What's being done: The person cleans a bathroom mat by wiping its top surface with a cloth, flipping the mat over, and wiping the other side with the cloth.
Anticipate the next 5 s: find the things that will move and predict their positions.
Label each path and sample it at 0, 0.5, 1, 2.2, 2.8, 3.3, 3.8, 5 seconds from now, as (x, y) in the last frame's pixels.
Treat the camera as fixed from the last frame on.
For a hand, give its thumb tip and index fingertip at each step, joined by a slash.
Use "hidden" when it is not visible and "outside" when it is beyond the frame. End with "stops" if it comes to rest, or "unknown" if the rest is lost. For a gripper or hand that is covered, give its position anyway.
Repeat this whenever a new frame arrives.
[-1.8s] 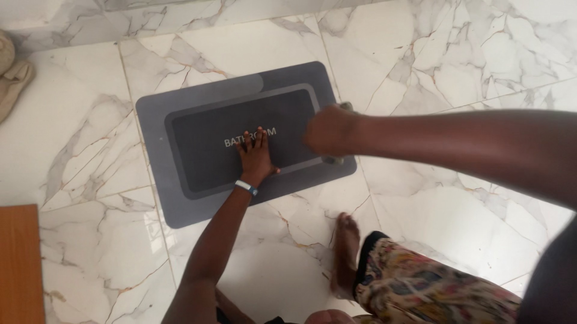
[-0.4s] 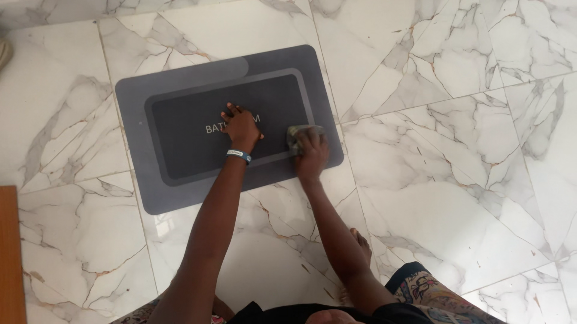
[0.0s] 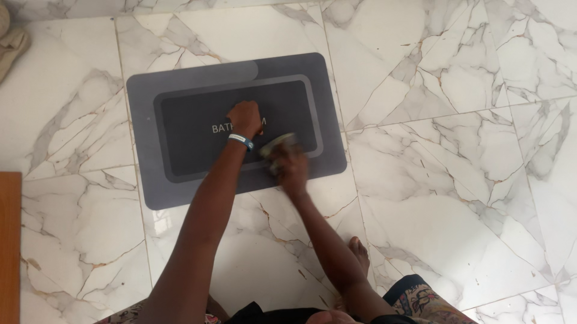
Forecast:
grey bathroom mat with black underside: (237, 129) (237, 129) (237, 129) (237, 129) (237, 129) (237, 129) (237, 129) (257, 127)
green and grey checked cloth: (279, 149) (249, 182) (271, 170) (268, 172) (287, 152) (283, 143) (293, 136) (290, 140)
left hand: (260, 131)/(252, 119) (254, 119)/(253, 117) (277, 138)/(256, 111) (263, 131)/(250, 108) (254, 136)/(254, 114) (245, 126)/(253, 113) (206, 127)/(184, 112) (186, 141)/(180, 132)
right hand: (285, 167)/(275, 155) (258, 189)/(241, 181) (272, 184)/(264, 168) (269, 193)/(261, 175) (289, 173)/(280, 153) (284, 161)/(276, 142) (290, 152)/(285, 132) (302, 154)/(293, 134)

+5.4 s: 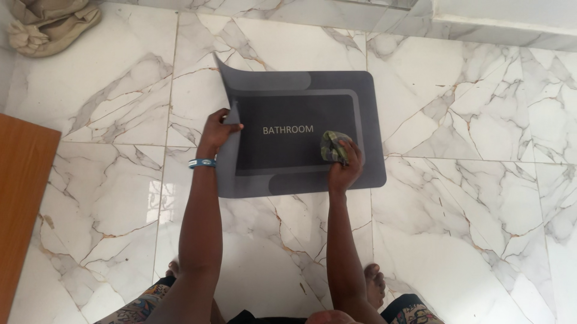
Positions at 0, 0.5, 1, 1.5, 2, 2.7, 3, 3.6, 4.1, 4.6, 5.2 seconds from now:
grey bathroom mat with black underside: (293, 131) (318, 128) (337, 130) (429, 144) (330, 108) (306, 143) (305, 145) (306, 139) stops
green and grey checked cloth: (335, 148) (349, 148) (321, 187) (322, 185) (315, 198) (304, 219) (271, 246) (276, 147) (229, 168) (227, 146) (222, 138)
left hand: (242, 123)/(226, 107) (302, 127)/(293, 122) (327, 120)/(312, 111) (340, 183)/(345, 184) (235, 115)/(246, 104) (220, 130)/(210, 139) (226, 144)/(218, 149) (217, 133)/(215, 130) (219, 128)/(177, 102) (211, 122)/(173, 89) (202, 112)/(172, 85)
right hand: (342, 162)/(341, 142) (357, 160)/(358, 141) (331, 195)/(313, 165) (335, 182)/(335, 146) (352, 156)/(364, 125) (312, 199)/(297, 174) (283, 235)/(244, 242) (283, 155)/(279, 134) (247, 175)/(226, 171) (243, 142)/(222, 142) (236, 145)/(220, 142)

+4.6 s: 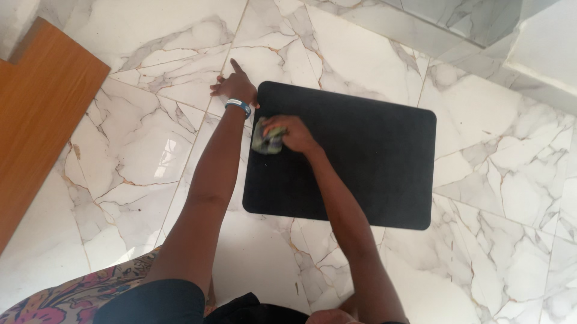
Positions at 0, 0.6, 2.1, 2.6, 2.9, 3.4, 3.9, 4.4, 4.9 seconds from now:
green and grey checked cloth: (268, 136) (266, 127) (273, 158) (267, 167) (266, 171) (282, 173) (280, 139) (286, 123) (276, 154)
left hand: (255, 105)/(229, 61) (250, 93)/(229, 57) (260, 106)/(236, 71) (260, 108)/(235, 72) (261, 107)/(233, 71) (262, 108)/(230, 71) (261, 108)/(231, 71) stops
right hand: (284, 137)/(265, 131) (276, 137)/(263, 130) (265, 168)/(270, 142) (263, 173)/(269, 148) (264, 173)/(269, 147) (279, 178)/(278, 153) (276, 145)/(279, 119) (278, 124)/(292, 102) (269, 160)/(275, 133)

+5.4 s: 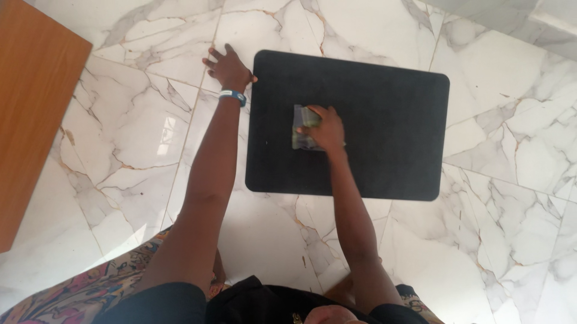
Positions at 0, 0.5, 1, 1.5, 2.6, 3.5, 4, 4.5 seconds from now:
green and grey checked cloth: (307, 127) (268, 152) (267, 194) (270, 169) (259, 172) (262, 174) (312, 122) (335, 112)
left hand: (254, 78)/(223, 43) (255, 78)/(223, 42) (255, 78)/(224, 44) (255, 74)/(223, 39) (255, 75)/(224, 41) (250, 71)/(223, 40) (259, 41)/(249, 39) (326, 115)/(333, 90)
right hand: (299, 131)/(310, 107) (259, 148)/(272, 125) (261, 200)/(251, 178) (266, 176)/(259, 152) (255, 183)/(253, 156) (255, 180)/(258, 153) (306, 124)/(320, 98) (364, 112)/(372, 86)

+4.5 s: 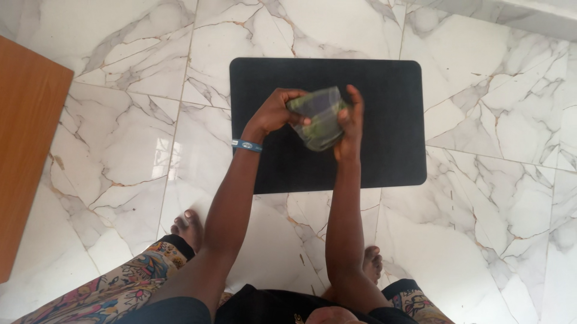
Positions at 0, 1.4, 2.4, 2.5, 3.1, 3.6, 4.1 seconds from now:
green and grey checked cloth: (318, 118) (275, 178) (273, 154) (272, 181) (277, 143) (257, 176) (280, 167)
left hand: (310, 122)/(314, 97) (252, 101)/(250, 102) (256, 100)/(255, 101) (256, 100)/(255, 101) (252, 101)/(251, 101) stops
right hand: (343, 115)/(350, 89) (288, 178)/(266, 168) (273, 147)/(286, 133) (266, 180)/(267, 165) (279, 135)/(286, 133) (253, 173)/(256, 163) (277, 162)/(280, 155)

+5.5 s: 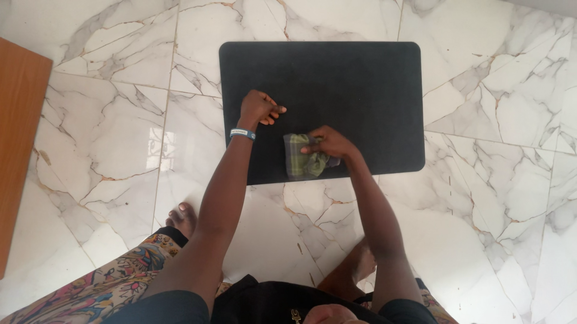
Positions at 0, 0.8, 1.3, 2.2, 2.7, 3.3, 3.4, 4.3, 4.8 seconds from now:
green and grey checked cloth: (306, 156) (324, 128) (317, 115) (287, 131) (283, 99) (274, 109) (284, 88) (267, 89) (263, 96)
left hand: (283, 111)/(274, 109) (297, 152)/(294, 145) (308, 200)/(320, 156) (326, 206)/(322, 156) (325, 201)/(320, 170) (320, 187)/(318, 160) (322, 180)/(314, 161) (306, 162)/(292, 123) (305, 161)/(291, 124)
right hand: (302, 151)/(303, 147) (319, 134)/(324, 131) (323, 107)/(323, 107) (285, 125)/(286, 121) (281, 100)/(281, 98) (274, 105)/(278, 93) (283, 89)/(287, 86) (275, 73)/(286, 67) (261, 91)/(269, 80)

